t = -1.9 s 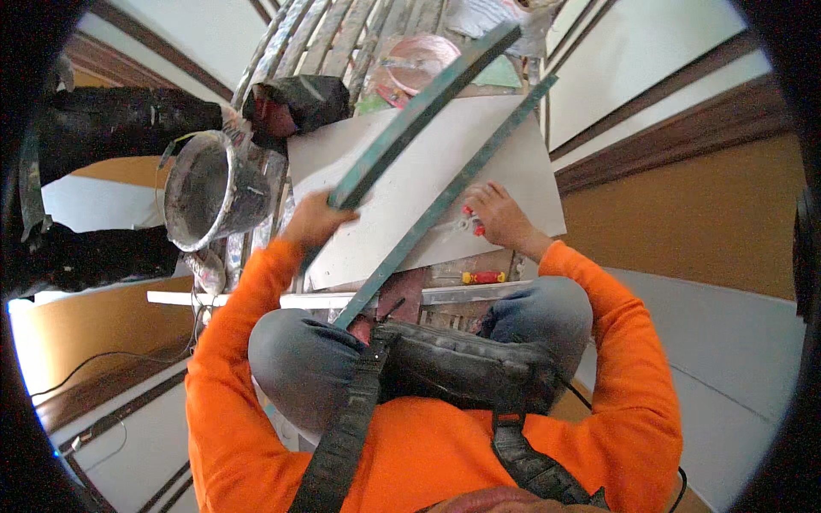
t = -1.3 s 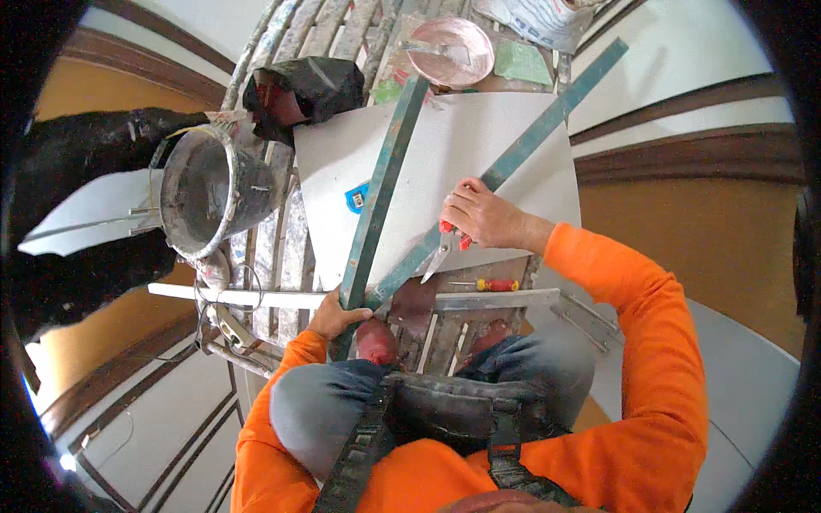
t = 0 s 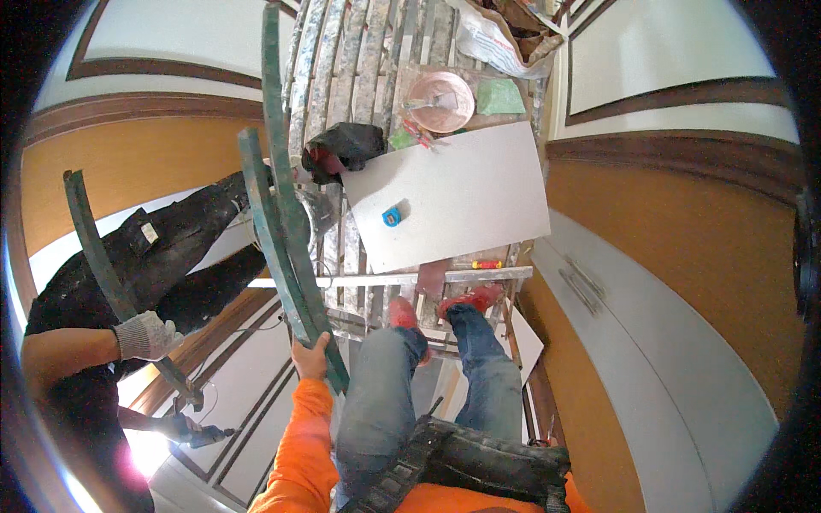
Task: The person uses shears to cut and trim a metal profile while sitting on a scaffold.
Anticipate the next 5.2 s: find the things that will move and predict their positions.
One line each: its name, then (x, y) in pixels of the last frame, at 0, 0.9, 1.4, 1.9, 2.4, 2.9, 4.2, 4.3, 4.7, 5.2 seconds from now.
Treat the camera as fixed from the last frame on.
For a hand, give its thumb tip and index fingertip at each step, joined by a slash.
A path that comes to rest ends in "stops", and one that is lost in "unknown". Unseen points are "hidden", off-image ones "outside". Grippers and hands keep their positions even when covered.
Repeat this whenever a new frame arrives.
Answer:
red-handled metal shears: hidden (563, 145) outside outside (292, 69) (356, 199) (327, 136) (318, 129) (309, 107) (281, 85)
short green metal profile: (281, 263) (254, 140) (307, 97) (315, 49) (335, 65) (350, 58) (350, 74) (342, 83) (348, 86) (349, 64)
long green metal profile: (283, 180) (268, 81) (302, 44) (295, 58) (339, 72) (376, 69) outside stops
black plastic bag with supplies: (343, 150) (343, 150) (343, 150) (343, 150) (343, 150) (343, 150) (345, 110) (340, 111) (330, 103) (329, 96)
left hand: (326, 334)/(311, 325) (271, 196)/(253, 203) (313, 131)/(298, 145) (340, 56)/(330, 71) (377, 58)/(373, 66) (382, 52)/(377, 61) (379, 69)/(375, 81) (376, 83)/(368, 95) (376, 87)/(369, 97) (366, 65)/(366, 73)
right hand: (530, 446)/(536, 440) (548, 154)/(565, 151) outside outside (292, 63)/(286, 78) (369, 194)/(368, 195) (329, 120)/(320, 127) (324, 113)/(316, 120) (316, 97)/(319, 96) (297, 78)/(300, 76)

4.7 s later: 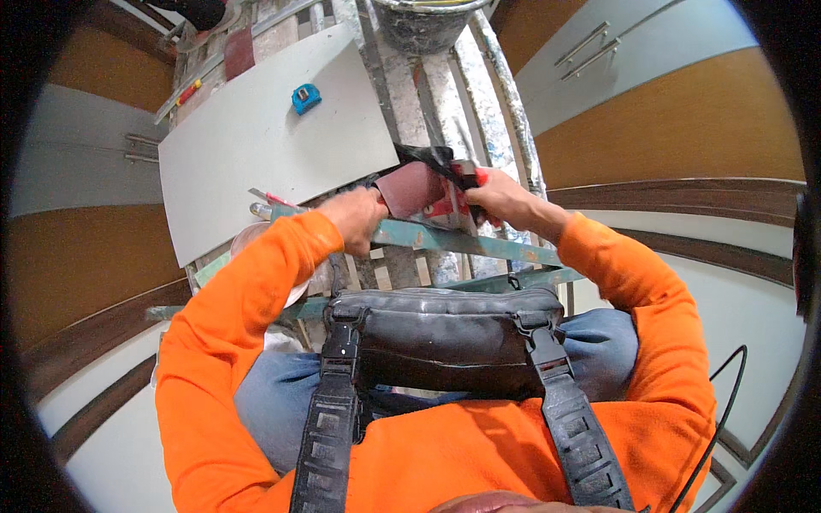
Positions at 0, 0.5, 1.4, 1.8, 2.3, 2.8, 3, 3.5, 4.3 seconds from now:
red-handled metal shears: (471, 176) (542, 211) (567, 52) (535, 80) (536, 87) (558, 23) (389, 116) (424, 109) hidden
short green metal profile: (417, 235) (427, 276) (453, 129) (427, 186) (312, 205) (240, 208) (134, 202) (258, 58) outside
black plastic bag with supplies: (423, 190) (433, 204) (482, 74) (466, 108) (473, 110) (516, 105) stops
left hand: (361, 245)/(373, 223) (393, 281)/(392, 266) (415, 136)/(422, 120) (401, 194)/(398, 176) (273, 233)/(276, 206) (168, 278)/(168, 236) (97, 244)/(103, 211) unknown
right hand: (463, 198)/(461, 202) (514, 229)/(510, 237) (543, 64)/(535, 61) (521, 93)/(535, 103) (529, 95)/(543, 85) (508, 52)/outside (374, 203)/(369, 89) (370, 172)/(401, 103) (373, 106)/(394, 72)

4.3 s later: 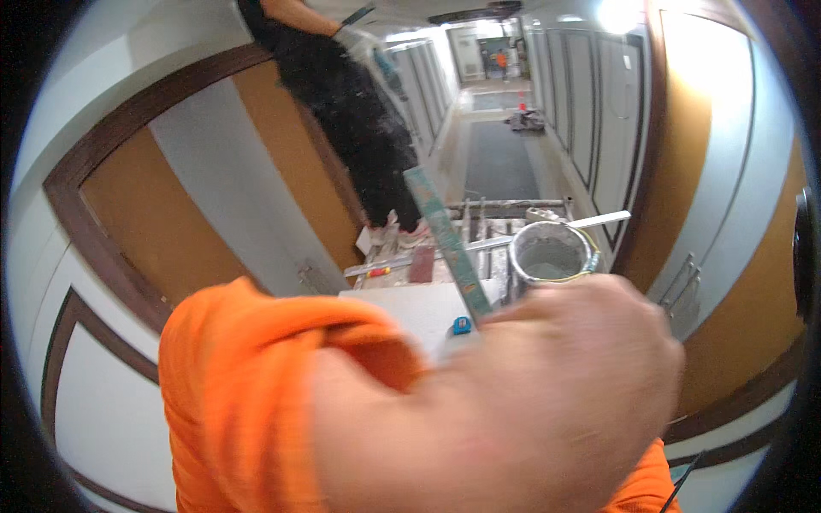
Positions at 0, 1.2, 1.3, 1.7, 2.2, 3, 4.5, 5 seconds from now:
red-handled metal shears: hidden (513, 321) (513, 320) (505, 317) (509, 318) (499, 344) (475, 354) (471, 367)
short green metal profile: (459, 263) (482, 289) (479, 286) (476, 286) (472, 264) (371, 280) (358, 281) (374, 270)
left hand: (574, 369)/(588, 331) outside (513, 25)/outside (288, 35)/(253, 18) (483, 281)/(487, 281) (299, 276)/(322, 269) (294, 256)/(327, 243) (331, 243)/(360, 242)
right hand: (490, 342)/(505, 327) (485, 337)/(506, 324) (486, 338)/(504, 325) (483, 331)/(504, 316) (481, 331)/(503, 313) (490, 338)/(492, 314) (469, 375)/(469, 379) (465, 388)/(464, 381)

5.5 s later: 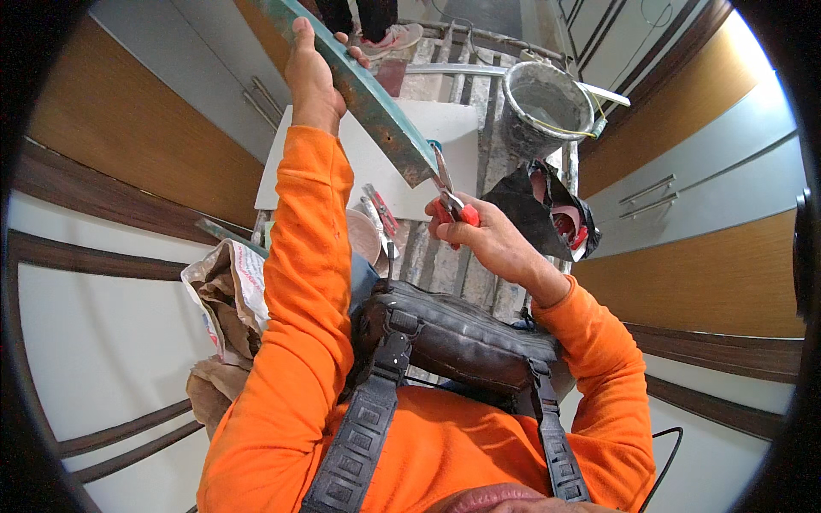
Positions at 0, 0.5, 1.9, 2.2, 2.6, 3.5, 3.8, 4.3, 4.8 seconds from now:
short green metal profile: (346, 74) (349, 75) (355, 70) (360, 69) (362, 75) (378, 77) (381, 76) (375, 68) (335, 68)
left hand: (296, 29)/(329, 32) (297, 22)/(334, 34) outside/(323, 11) outside/(317, 3) outside/(311, 1) outside/(342, 11) outside/(344, 7) (310, 5)/(338, 17) (269, 28)/(312, 19)
right hand: (440, 230)/(432, 219) (439, 232)/(428, 221) (433, 230)/(442, 243) (439, 221)/(447, 236) (437, 230)/(449, 243) (435, 227)/(441, 235) (435, 225)/(444, 240) (436, 217)/(443, 217) (442, 224)/(432, 223)

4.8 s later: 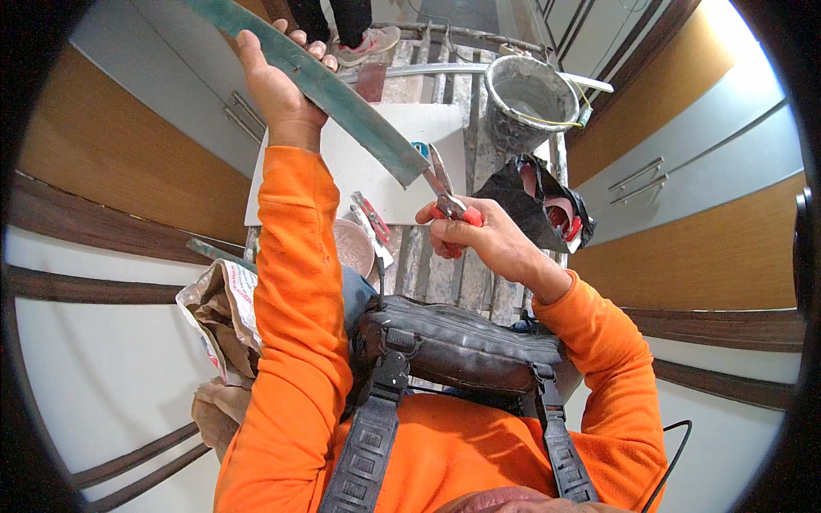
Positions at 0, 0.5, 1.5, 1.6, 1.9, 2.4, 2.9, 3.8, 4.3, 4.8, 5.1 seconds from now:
short green metal profile: (312, 77) (328, 79) (332, 84) (335, 83) (337, 88) (343, 79) (301, 73) (326, 78) (324, 80) (328, 77) (296, 79)
left hand: (241, 42)/(285, 28) (259, 30)/(306, 16) (241, 19)/outside (246, 16)/outside (248, 19)/outside (282, 22)/(303, 31) (242, 45)/(291, 32) (248, 27)/(307, 2) (233, 33)/(296, 0) (264, 35)/(299, 38) (228, 49)/(274, 40)
right hand: (434, 230)/(423, 229) (434, 234)/(427, 236) (429, 237)/(440, 249) (430, 234)/(439, 246) (430, 240)/(440, 257) (435, 226)/(448, 221) (438, 224)/(428, 213) (429, 238)/(432, 251) (428, 234)/(439, 252) (428, 233)/(436, 216) (433, 238)/(430, 233)

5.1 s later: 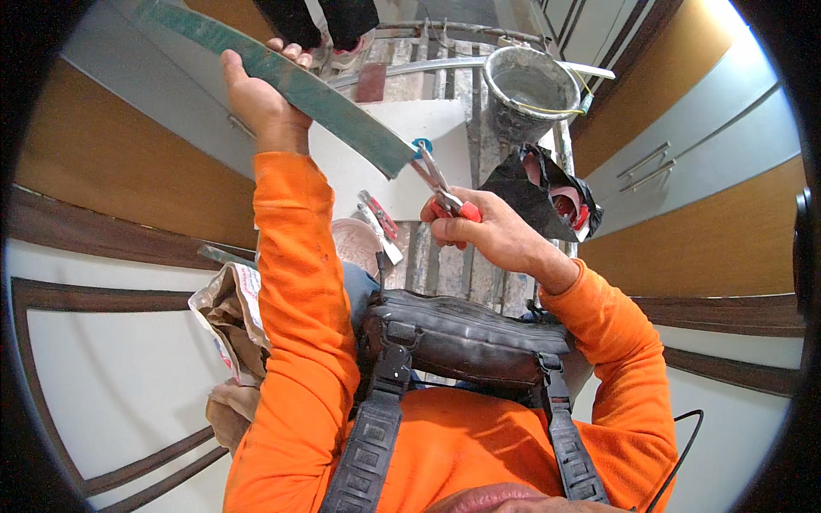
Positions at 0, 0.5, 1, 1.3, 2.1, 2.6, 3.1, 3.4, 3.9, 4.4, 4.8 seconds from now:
red-handled metal shears: (446, 198) (449, 199) (444, 205) (444, 207) (450, 192) (452, 199) (543, 122) (548, 142) (514, 142) (481, 71) (464, 206)
short green metal profile: (294, 83) (321, 81) (319, 86) (314, 84) (327, 82) (325, 78) outside (468, 88) (434, 113) (368, 111) (295, 111)
left hand: (225, 59)/(269, 47) (251, 42)/(284, 29) (252, 34)/(273, 24) (238, 39)/(268, 15) (242, 35)/(269, 8) (248, 40)/(270, 15) (340, 77)/(336, 51) (363, 68)/(369, 53) (334, 49)/(309, 43) (303, 67)/(343, 74) (220, 94)/(250, 82)
right hand: (435, 230)/(433, 226) (435, 228)/(431, 225) (427, 232)/(435, 241) (430, 234)/(437, 242) (432, 218)/(435, 231) (430, 222)/(437, 237) (526, 113)/(509, 108) (585, 111)/(527, 107) (487, 183)/(484, 149) (453, 100)/(458, 72) (457, 223)/(464, 233)

